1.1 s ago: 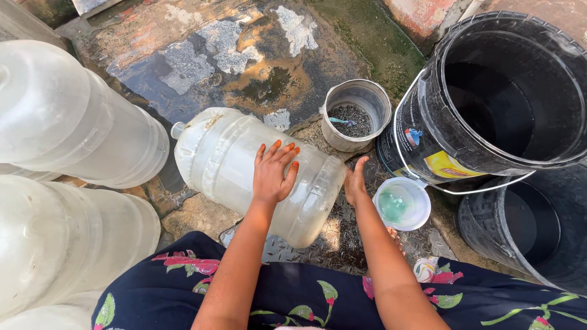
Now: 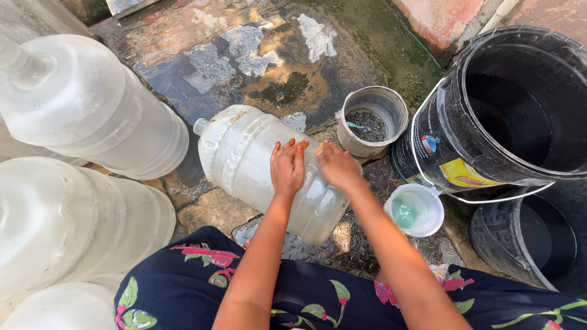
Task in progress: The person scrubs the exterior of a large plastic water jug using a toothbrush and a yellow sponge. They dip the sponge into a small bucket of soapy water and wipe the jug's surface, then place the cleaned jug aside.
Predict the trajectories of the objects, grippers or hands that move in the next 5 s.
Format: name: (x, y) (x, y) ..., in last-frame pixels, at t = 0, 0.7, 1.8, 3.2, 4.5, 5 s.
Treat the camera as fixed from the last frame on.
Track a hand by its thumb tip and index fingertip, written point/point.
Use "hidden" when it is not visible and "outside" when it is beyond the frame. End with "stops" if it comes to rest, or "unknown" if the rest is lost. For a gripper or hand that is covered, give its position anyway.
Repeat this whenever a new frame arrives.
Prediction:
large clear plastic water jug: (273, 172) (285, 184) (291, 186) (347, 68) (323, 160) (375, 74)
yellow sponge: (320, 148) (332, 149) (381, 172) (388, 216) stops
left hand: (302, 146)/(309, 144) (238, 152)/(205, 159) (203, 159)/(181, 160) (136, 98)/(153, 107) (181, 127)/(182, 132) (111, 86)/(123, 90)
right hand: (320, 150)/(326, 142) (330, 169)/(338, 145) (381, 158)/(386, 158) (501, 143)/(535, 81) (432, 127)/(430, 142) outside/(580, 64)

